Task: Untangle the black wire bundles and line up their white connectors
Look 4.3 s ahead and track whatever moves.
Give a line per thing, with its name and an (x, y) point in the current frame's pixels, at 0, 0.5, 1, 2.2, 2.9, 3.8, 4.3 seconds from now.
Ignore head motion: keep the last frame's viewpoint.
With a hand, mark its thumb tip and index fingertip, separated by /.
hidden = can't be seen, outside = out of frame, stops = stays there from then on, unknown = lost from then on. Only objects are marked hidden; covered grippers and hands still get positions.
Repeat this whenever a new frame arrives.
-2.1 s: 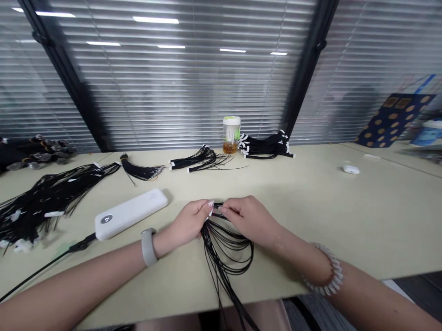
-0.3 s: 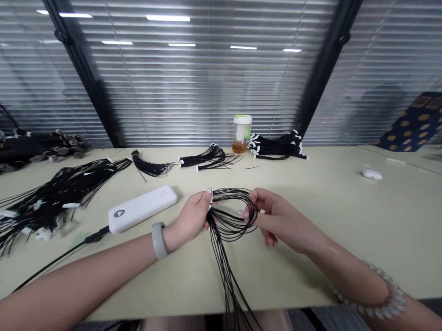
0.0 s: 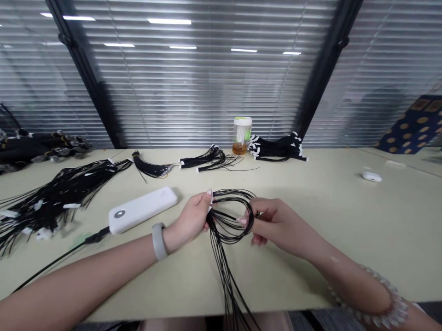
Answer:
black wire bundle with white connectors: (227, 226) (229, 233) (230, 234) (230, 235) (230, 239) (230, 241) (231, 243)
left hand: (215, 190)/(215, 207) (219, 195)/(218, 211) (220, 197)/(217, 212) (220, 195)/(218, 213) (223, 197)/(219, 218) (224, 200)/(220, 220) (227, 202)/(222, 221)
right hand: (239, 225)/(252, 234) (222, 233)/(230, 251) (222, 231)/(229, 247) (245, 202)/(239, 200) (237, 210)/(239, 217) (233, 213)/(235, 218) (230, 215)/(232, 219)

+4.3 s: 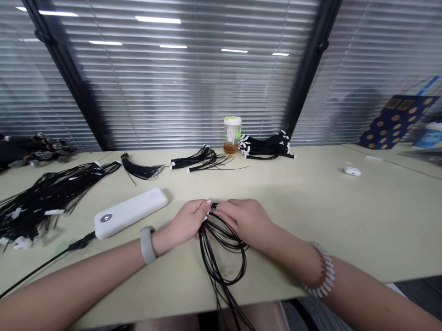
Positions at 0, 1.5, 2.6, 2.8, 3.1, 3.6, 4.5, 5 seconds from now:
black wire bundle with white connectors: (220, 241) (219, 232) (221, 232) (222, 231) (223, 231) (221, 230) (221, 235) (223, 240)
left hand: (215, 201)/(211, 220) (211, 196)/(206, 214) (212, 198)/(206, 214) (212, 198)/(207, 214) (213, 200)/(206, 215) (209, 196)/(206, 212) (212, 199)/(207, 216) (214, 202)/(209, 218)
right hand: (219, 213)/(222, 218) (209, 225)/(217, 241) (211, 225)/(211, 239) (212, 226)/(211, 238) (219, 232)/(222, 240) (251, 189)/(244, 188) (227, 209)/(230, 216) (223, 208)/(229, 220)

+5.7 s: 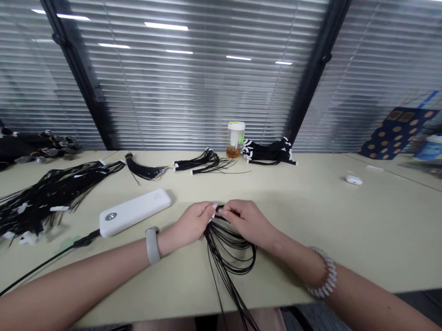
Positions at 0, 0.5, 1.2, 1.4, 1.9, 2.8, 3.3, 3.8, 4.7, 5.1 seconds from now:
black wire bundle with white connectors: (225, 243) (221, 234) (221, 227) (223, 232) (224, 234) (224, 226) (224, 226) (220, 232) (221, 240) (221, 242)
left hand: (218, 206)/(212, 221) (212, 197)/(209, 215) (208, 195)/(207, 210) (210, 200)/(210, 212) (211, 200)/(211, 214) (209, 197)/(208, 211) (209, 197)/(209, 210) (209, 195)/(209, 213) (215, 200)/(210, 219) (216, 201)/(210, 220)
right hand: (223, 212)/(227, 223) (229, 216)/(232, 208) (224, 237)/(238, 252) (219, 235)/(227, 249) (219, 235)/(225, 245) (247, 199)/(241, 200) (273, 174)/(279, 158) (248, 188)/(244, 192) (231, 211)/(230, 218) (229, 212)/(228, 220)

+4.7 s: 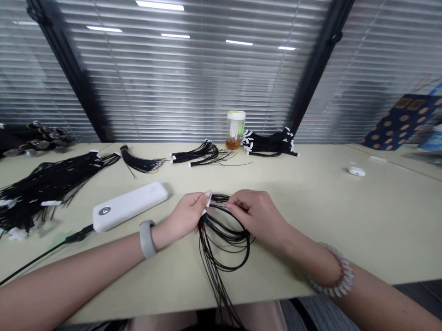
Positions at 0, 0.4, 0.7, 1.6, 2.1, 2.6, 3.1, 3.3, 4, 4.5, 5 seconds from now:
black wire bundle with white connectors: (220, 234) (220, 236) (220, 237) (221, 238) (218, 229) (221, 227) (224, 228) (224, 228) (219, 219) (221, 220) (223, 230)
left hand: (213, 193)/(209, 213) (214, 195)/(208, 214) (214, 194)/(208, 214) (217, 196)/(211, 216) (211, 189)/(206, 209) (212, 193)/(208, 209) (212, 192)/(208, 209) (212, 193)/(209, 209) (206, 186)/(205, 202) (207, 187)/(208, 204) (213, 193)/(208, 211)
right hand: (230, 205)/(229, 212) (228, 206)/(228, 214) (227, 205)/(227, 212) (224, 207)/(224, 214) (227, 222)/(247, 230) (213, 224)/(220, 240) (247, 210)/(243, 215) (255, 189)/(251, 190) (255, 229)/(255, 237) (282, 163)/(276, 157) (236, 201)/(233, 204)

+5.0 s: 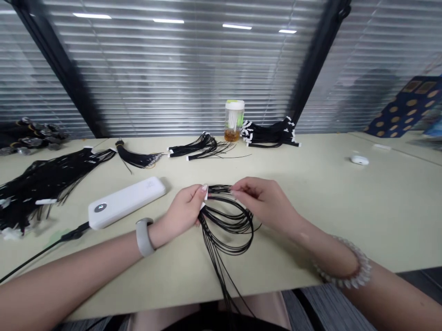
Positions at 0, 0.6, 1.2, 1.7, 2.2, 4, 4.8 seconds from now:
black wire bundle with white connectors: (222, 224) (223, 231) (223, 232) (223, 232) (222, 231) (212, 244) (213, 217)
left hand: (210, 186)/(207, 205) (214, 192)/(207, 209) (213, 193)/(208, 209) (213, 194)/(208, 211) (213, 192)/(208, 210) (211, 204)/(211, 212) (203, 182)/(199, 200)
right hand: (235, 194)/(232, 197) (226, 199)/(230, 210) (225, 198)/(229, 209) (224, 199)/(229, 212) (224, 199)/(224, 206) (204, 222)/(194, 210) (232, 199)/(226, 200)

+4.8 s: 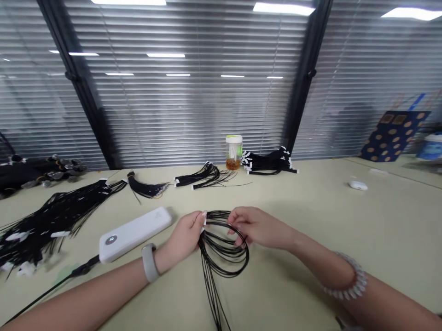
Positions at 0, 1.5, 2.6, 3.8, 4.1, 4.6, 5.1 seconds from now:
right hand: (237, 229)/(231, 230) (225, 267)/(226, 276) (236, 204)/(231, 197) (227, 224)/(227, 231) (225, 229)/(227, 234) (224, 230)/(226, 226) (218, 263)/(230, 275)

